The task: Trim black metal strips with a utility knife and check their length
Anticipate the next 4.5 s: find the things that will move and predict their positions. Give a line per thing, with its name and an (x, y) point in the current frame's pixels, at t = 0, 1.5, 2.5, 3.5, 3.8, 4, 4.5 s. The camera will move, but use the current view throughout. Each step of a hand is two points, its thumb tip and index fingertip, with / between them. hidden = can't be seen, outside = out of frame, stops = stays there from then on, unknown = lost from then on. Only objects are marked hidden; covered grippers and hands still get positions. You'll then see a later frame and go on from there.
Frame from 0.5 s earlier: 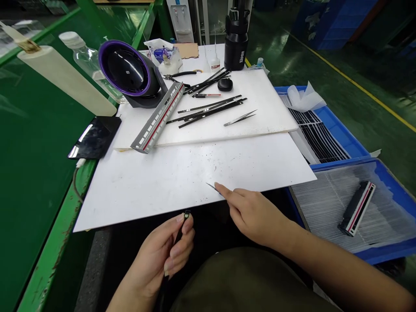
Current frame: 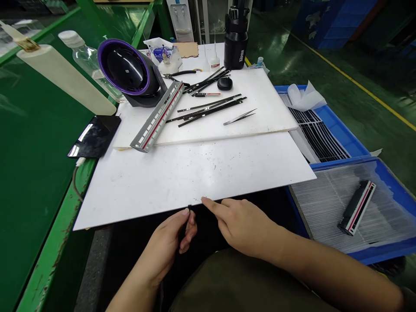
blue utility knife: (200, 203) hidden (232, 163) (241, 159) stops
thin black metal strip: (169, 269) (171, 267) (169, 245) (200, 208) (200, 205) (195, 201) (206, 212)
left hand: (191, 207)/(195, 224) (194, 205)/(192, 226) (176, 213)/(177, 237) (207, 214)/(206, 222) (205, 211)/(204, 219) (201, 206)/(198, 216) (205, 198)/(221, 222)
right hand: (220, 217)/(203, 199) (217, 218)/(199, 203) (243, 185)/(228, 159) (226, 198)/(206, 190) (220, 204)/(201, 202) (221, 200)/(205, 201) (214, 200)/(206, 194)

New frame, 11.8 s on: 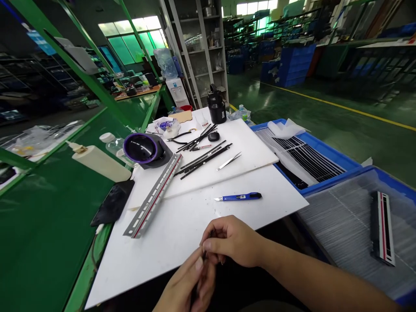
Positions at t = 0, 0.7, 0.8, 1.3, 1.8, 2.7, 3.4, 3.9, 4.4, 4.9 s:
blue utility knife: (239, 197) (222, 239) (223, 248) (221, 249) (216, 248) (215, 251) stops
thin black metal strip: (198, 277) outside outside outside outside outside outside stops
right hand: (202, 243)/(203, 241) (237, 245)/(224, 229) (233, 261)/(220, 241) (243, 267)/(222, 246) (243, 270)/(219, 249) (246, 278)/(219, 253) (242, 276)/(219, 251) stops

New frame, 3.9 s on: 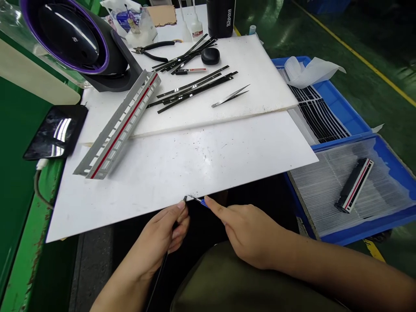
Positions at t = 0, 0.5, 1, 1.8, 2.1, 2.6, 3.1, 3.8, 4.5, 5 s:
blue utility knife: (204, 203) (203, 203) (201, 201) (200, 203) (195, 204) stops
thin black metal strip: (164, 260) (164, 259) (164, 258) (159, 270) (159, 267) (161, 264) stops
right hand: (228, 224)/(206, 199) (226, 224)/(204, 199) (227, 224)/(204, 199) (226, 217)/(202, 196) (220, 217)/(197, 198) (220, 218)/(198, 198) (219, 217)/(196, 198) (221, 218)/(198, 200) stops

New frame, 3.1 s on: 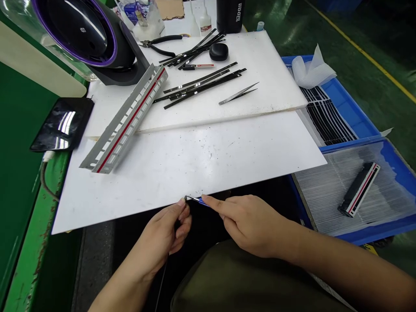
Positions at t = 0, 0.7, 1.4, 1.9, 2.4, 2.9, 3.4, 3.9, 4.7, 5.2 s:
blue utility knife: (202, 201) (202, 200) (201, 201) (201, 201) (204, 201) (201, 201) (200, 201) (217, 194) (201, 198) (199, 200)
thin black metal strip: (166, 258) (167, 258) (166, 258) (166, 261) (171, 227) (173, 225) (169, 231) (161, 271) (165, 259) (166, 258)
left hand: (186, 197)/(183, 220) (187, 197)/(183, 220) (187, 197)/(183, 220) (188, 196)/(184, 219) (183, 199)/(174, 221) (185, 197)/(178, 220) (180, 202)/(170, 226) (182, 205)/(178, 229) (184, 197)/(181, 220) (187, 196)/(183, 220)
right hand: (225, 217)/(201, 197) (226, 218)/(203, 198) (226, 219)/(203, 198) (227, 220)/(203, 199) (227, 221)/(206, 197) (224, 220)/(203, 198) (227, 224)/(203, 200) (238, 211)/(216, 188) (224, 216)/(202, 194) (224, 216)/(200, 195)

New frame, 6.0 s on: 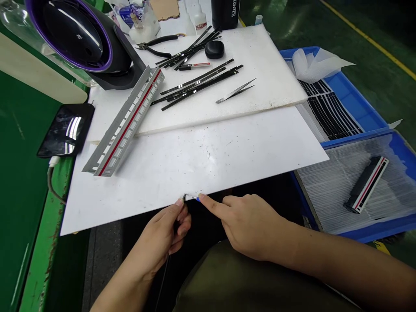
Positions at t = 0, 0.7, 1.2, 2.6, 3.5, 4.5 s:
blue utility knife: (198, 199) (199, 198) (198, 198) (235, 143) (239, 150) (239, 150)
thin black metal strip: (167, 258) (167, 257) (167, 257) (159, 261) (178, 238) (195, 213)
left hand: (186, 196)/(183, 220) (186, 196)/(182, 220) (186, 195)/(183, 220) (174, 214)/(178, 244) (184, 214)/(209, 239) (196, 202)/(207, 225)
right hand: (227, 219)/(201, 197) (226, 213)/(201, 194) (226, 216)/(199, 195) (248, 155)/(225, 141) (211, 200)/(195, 205) (198, 193)/(196, 195)

